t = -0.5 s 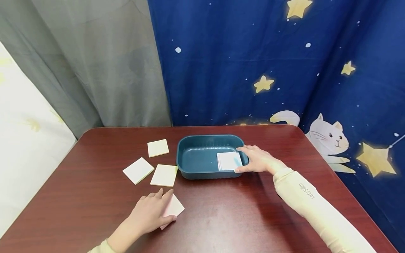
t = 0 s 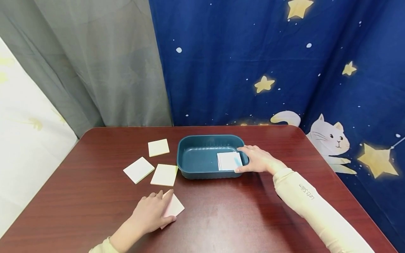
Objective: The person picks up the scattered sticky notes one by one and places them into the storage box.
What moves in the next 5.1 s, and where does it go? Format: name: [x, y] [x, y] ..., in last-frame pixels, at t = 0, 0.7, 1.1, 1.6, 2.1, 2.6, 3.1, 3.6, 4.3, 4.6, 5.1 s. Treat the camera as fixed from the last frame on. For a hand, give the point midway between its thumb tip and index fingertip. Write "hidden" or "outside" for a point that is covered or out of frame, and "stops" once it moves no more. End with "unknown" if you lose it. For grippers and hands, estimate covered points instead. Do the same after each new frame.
pink sticky note pad: [167, 210] [168, 211] [170, 213] [172, 212] [172, 204] [172, 176] [175, 163] [186, 155] [192, 154] [194, 153] [196, 155]
left hand: [170, 205] [172, 207] [173, 209] [175, 201] [172, 189] [172, 164] [175, 150] [187, 143] [195, 142] [197, 142] [199, 144]

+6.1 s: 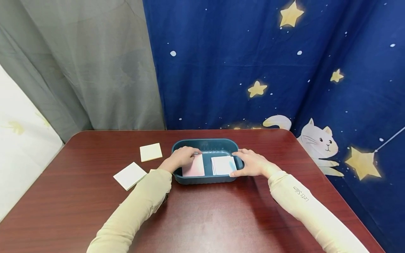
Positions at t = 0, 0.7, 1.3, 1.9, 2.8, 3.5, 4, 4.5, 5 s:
left hand: [194, 155] [196, 158] [196, 157] [182, 161] [161, 165] [158, 172] [162, 176] stops

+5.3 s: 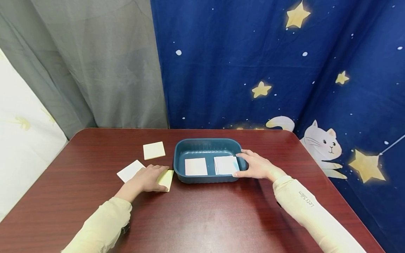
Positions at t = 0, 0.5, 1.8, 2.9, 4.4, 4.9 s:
yellow sticky note pad: [159, 181] [158, 181] [158, 185] [158, 176] [174, 159] [179, 156]
left hand: [164, 179] [161, 181] [161, 184] [162, 175] [179, 158] [185, 156]

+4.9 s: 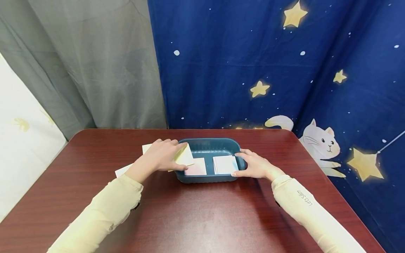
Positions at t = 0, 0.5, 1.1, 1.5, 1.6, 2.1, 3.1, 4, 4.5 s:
yellow sticky note pad: [177, 157] [181, 156] [186, 157] [187, 160] [187, 161] [190, 163] [194, 166] stops
left hand: [183, 156] [187, 155] [191, 158] [192, 160] [192, 161] [193, 164] [193, 168] [195, 166] [183, 152]

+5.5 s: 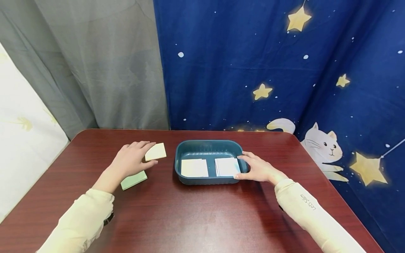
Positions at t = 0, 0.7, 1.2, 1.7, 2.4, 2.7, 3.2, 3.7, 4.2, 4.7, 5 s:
pale green sticky note pad: [132, 176] [132, 176] [132, 176] [132, 176] [134, 177] [134, 177] [135, 177] [140, 170] [146, 163] [155, 157] [160, 154]
left hand: [151, 153] [141, 168] [139, 175] [138, 174] [139, 172] [139, 172] [139, 170] [144, 164] [151, 157] [161, 153] [167, 150]

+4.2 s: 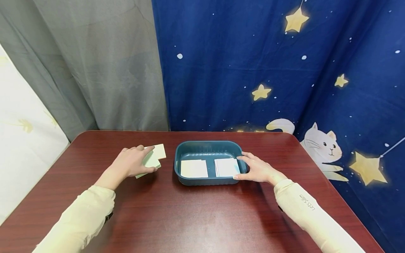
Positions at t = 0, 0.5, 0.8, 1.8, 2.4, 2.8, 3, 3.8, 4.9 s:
pale green sticky note pad: [145, 163] [154, 157] [159, 154] [179, 149] [184, 154] [188, 160] [189, 163] [194, 168] [194, 169]
left hand: [150, 158] [160, 153] [166, 151] [187, 147] [192, 152] [195, 158] [195, 162] [195, 168] [195, 169]

